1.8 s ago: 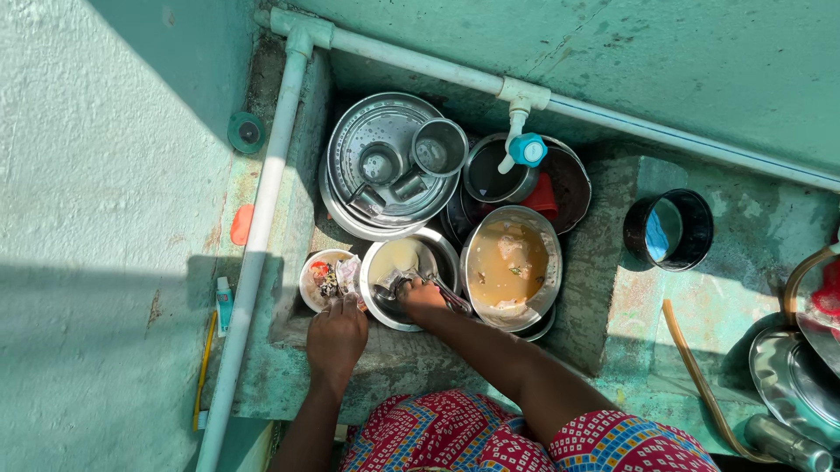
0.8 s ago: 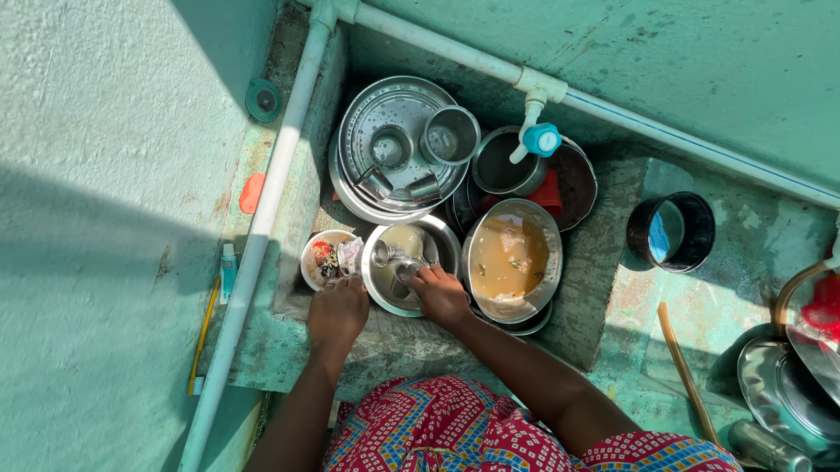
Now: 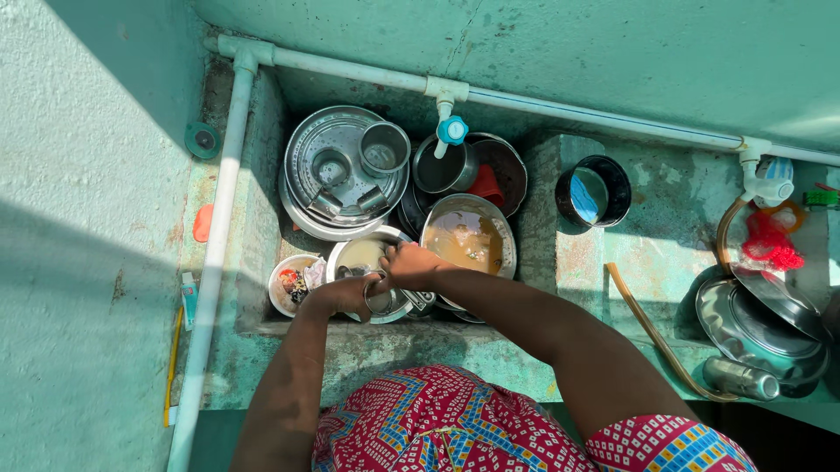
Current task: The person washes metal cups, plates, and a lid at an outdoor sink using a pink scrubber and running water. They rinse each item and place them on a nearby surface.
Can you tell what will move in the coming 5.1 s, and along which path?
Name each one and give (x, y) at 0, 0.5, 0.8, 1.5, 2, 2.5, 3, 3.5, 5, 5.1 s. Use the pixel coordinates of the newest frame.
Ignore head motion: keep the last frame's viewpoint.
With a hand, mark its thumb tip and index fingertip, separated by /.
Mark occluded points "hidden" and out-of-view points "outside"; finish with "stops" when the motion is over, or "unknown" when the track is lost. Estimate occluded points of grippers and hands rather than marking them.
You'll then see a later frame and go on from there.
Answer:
pink scrubber: (390, 258) (411, 254) (395, 276) (386, 264) (380, 274) (400, 245) (421, 260) (414, 278) (379, 285) (386, 295)
small steel cup: (378, 296) (388, 288) (383, 285) hidden hidden (386, 273) (398, 245) (348, 200) (339, 168) (339, 168)
left hand: (367, 318)/(383, 291) (389, 306)/(375, 282) (387, 304)/(388, 277) (382, 281)/(394, 247) (373, 290)/(392, 252) (383, 259)/(388, 265) (401, 269)/(405, 260) (357, 204)/(354, 197) (367, 292)/(357, 258) (375, 296)/(370, 260)
right hand: (385, 293)/(374, 281) (399, 254)/(409, 258) (377, 280)/(384, 279) (378, 281)/(373, 265) (368, 291)/(363, 270) (393, 254)/(397, 245) (409, 220)/(404, 242) (408, 251)/(407, 255) (366, 295)/(360, 281) (390, 305)/(373, 285)

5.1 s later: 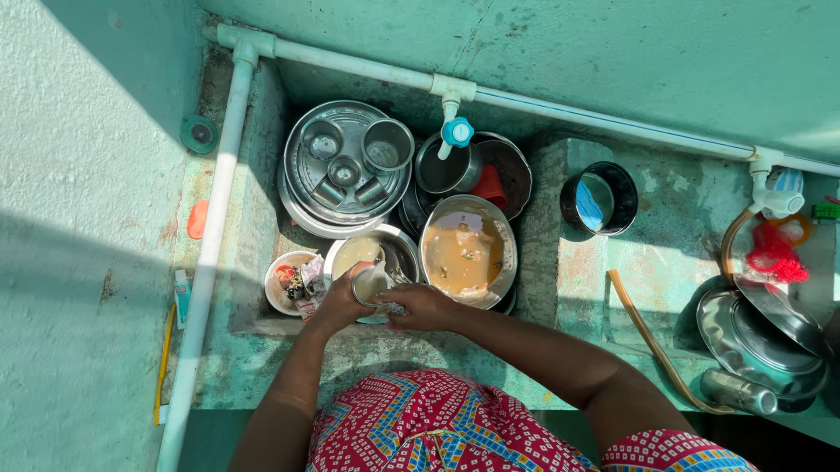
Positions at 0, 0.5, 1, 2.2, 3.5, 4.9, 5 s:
pink scrubber: (390, 307) (411, 264) (381, 289) (413, 256) (404, 261) (396, 179) (400, 182)
small steel cup: (370, 285) (375, 278) hidden (394, 285) (384, 276) (374, 185) (377, 192)
left hand: (378, 306)/(374, 269) (386, 302)/(363, 286) (380, 313)/(387, 273) (399, 295)/(390, 277) (374, 264)/(374, 262) (329, 298)/(323, 307) (330, 296)/(323, 308)
right hand: (393, 317)/(377, 296) (415, 291)/(415, 265) (380, 305)/(376, 292) (390, 259)/(399, 267) (389, 258)/(389, 265) (383, 176)/(391, 173) (387, 178)/(395, 172)

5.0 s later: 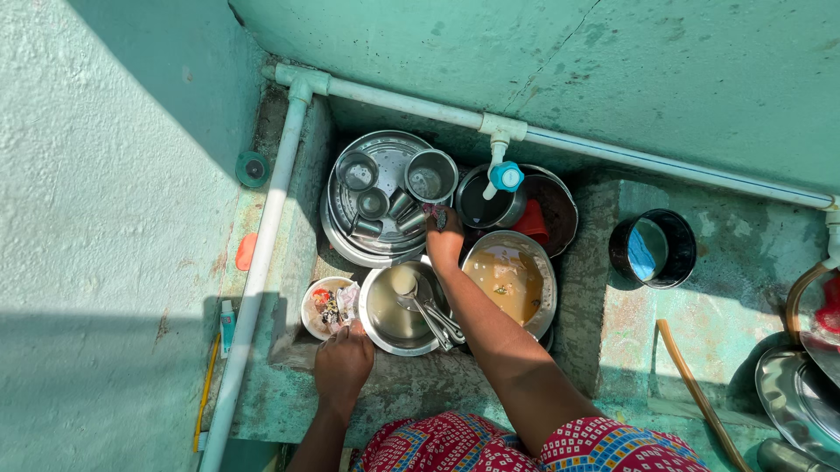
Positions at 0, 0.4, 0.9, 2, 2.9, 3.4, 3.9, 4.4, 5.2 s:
pink scrubber: (438, 216) (375, 198) (390, 276) (422, 326) (677, 256) stops
small steel cup: (373, 203) (369, 206) (383, 283) hidden (441, 240) (455, 223) (443, 228) (440, 235) (437, 235)
left hand: (364, 335)/(356, 346) (362, 336)/(354, 341) (392, 312)/(370, 277) (420, 329)/(439, 293) (453, 221)/(467, 235) (461, 202)/(470, 214) (442, 210)/(454, 216) (444, 222)/(446, 219) (440, 215)/(450, 224)
right hand: (427, 216)/(435, 209) (374, 221)/(359, 208) (381, 277)/(393, 267) (417, 343)/(414, 317) (495, 194)/(515, 173) (530, 191)/(510, 168) (479, 220)/(476, 214) (478, 228)/(477, 213) (479, 233)/(477, 221)

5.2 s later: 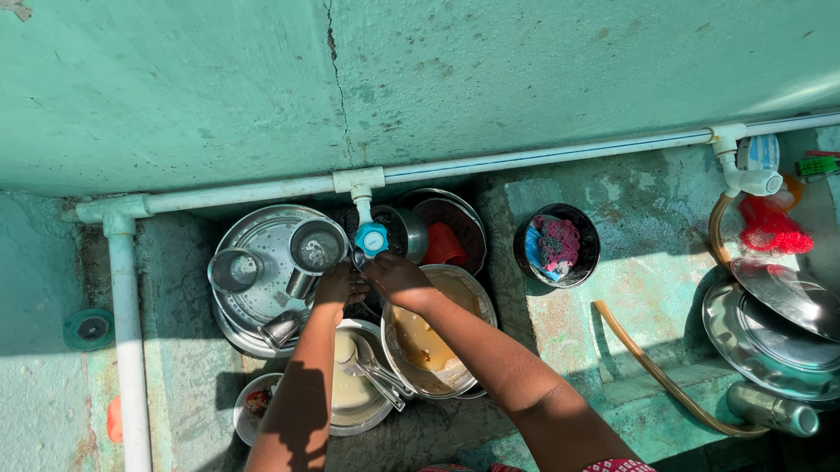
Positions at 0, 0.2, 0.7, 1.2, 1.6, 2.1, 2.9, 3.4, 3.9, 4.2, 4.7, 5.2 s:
small steel cup: (357, 275) (364, 279) (381, 290) (387, 289) (393, 288) (400, 286) (365, 269) (406, 278) (491, 347) (483, 344) (445, 323) (357, 282)
small steel cup: (323, 288) (323, 288) (323, 288) (323, 288) (323, 288) (323, 288) (323, 288) (352, 291) (366, 265) (375, 272) (377, 278) (320, 326)
left hand: (342, 265)/(357, 268) (344, 279)/(347, 270) (398, 241)/(377, 211) (377, 211)/(351, 230) (337, 266)/(340, 254) (399, 244)/(396, 243) (325, 286)/(323, 269) (341, 289)/(337, 285) (354, 247)/(368, 251) (393, 287)/(369, 252) (369, 260)/(379, 261) (331, 327)/(315, 307)
right hand: (375, 279)/(368, 268) (370, 279)/(364, 268) (390, 267)/(380, 270) (354, 273)/(358, 266) (365, 278)/(359, 269) (405, 287)/(416, 296) (362, 283)/(361, 270) (412, 259)/(398, 264) (496, 320)/(491, 324) (487, 320)/(484, 325) (452, 297)/(450, 307) (357, 280)/(367, 280)

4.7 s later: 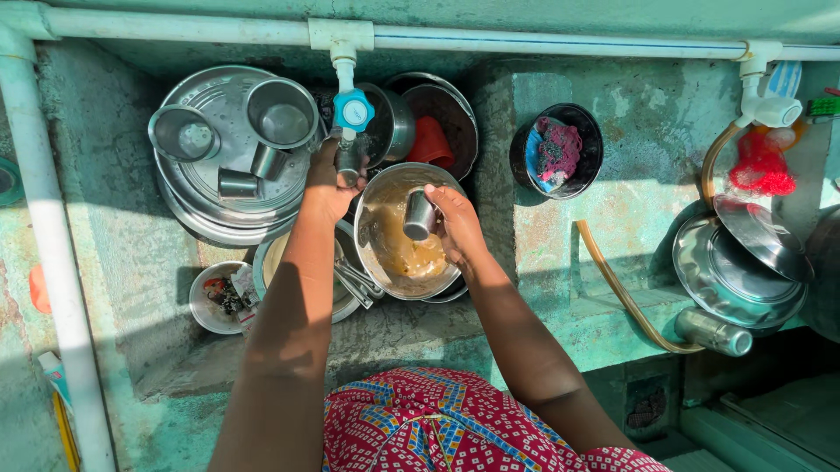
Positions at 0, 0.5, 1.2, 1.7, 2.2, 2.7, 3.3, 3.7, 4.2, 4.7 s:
small steel cup: (420, 215) (324, 163) (412, 203) (360, 170) (349, 143) (415, 185) (362, 163) (365, 180) (371, 204) (417, 236)
small steel cup: (348, 163) (278, 208) (357, 148) (320, 169) (297, 161) (371, 146) (339, 124) (353, 151) (369, 183) (399, 217)
small steel cup: (239, 184) (239, 184) (239, 184) (239, 184) (239, 184) (239, 184) (239, 184) (239, 184) (226, 164) (266, 173)
left hand: (339, 136)/(351, 142) (293, 207)/(274, 184) (369, 139)/(352, 121) (292, 145)/(305, 149) (271, 158)/(281, 159) (371, 133)/(366, 131) (333, 99)/(330, 91) (383, 109)/(346, 86) (239, 131)/(219, 117) (261, 185)/(264, 184)
right hand: (431, 188)/(427, 199) (324, 160)/(336, 162) (421, 174)/(411, 179) (353, 162)/(346, 127) (340, 165)/(353, 163) (420, 158)/(406, 149) (349, 152)/(358, 126) (332, 155)/(335, 132) (368, 193)/(375, 182) (422, 196)/(387, 183)

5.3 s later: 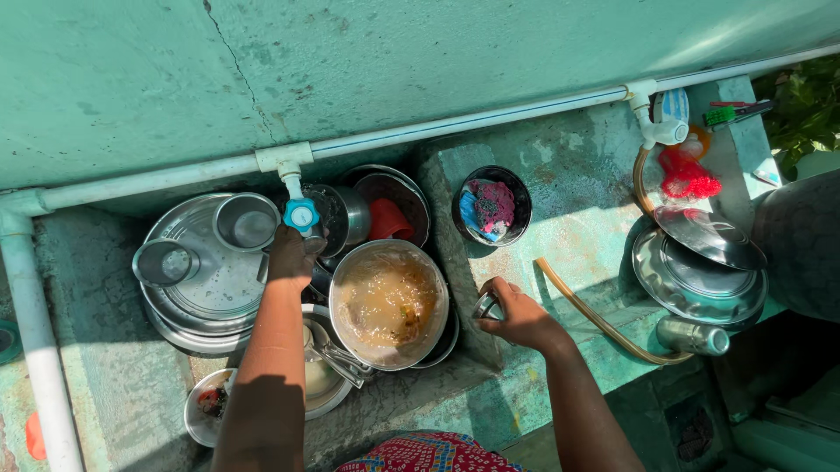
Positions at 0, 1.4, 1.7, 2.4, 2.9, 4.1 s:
small steel cup: (488, 307) (511, 284) stops
small steel cup: (482, 308) (497, 282) stops
small steel cup: (264, 267) (276, 269) (309, 246) (303, 238) (252, 273) (310, 254)
small steel cup: (310, 240) (312, 256) (341, 276) (379, 295) (317, 240) (330, 270)
left hand: (299, 215)/(303, 213) (286, 271)/(275, 262) (288, 238)/(307, 239) (307, 235)/(298, 219) (275, 284)/(247, 252) (298, 242)/(311, 244)
right hand: (477, 325)/(482, 289) (297, 259)/(307, 254) (337, 262)/(326, 266) (372, 270)/(371, 278) (297, 240)/(311, 250) (314, 254)/(310, 238)

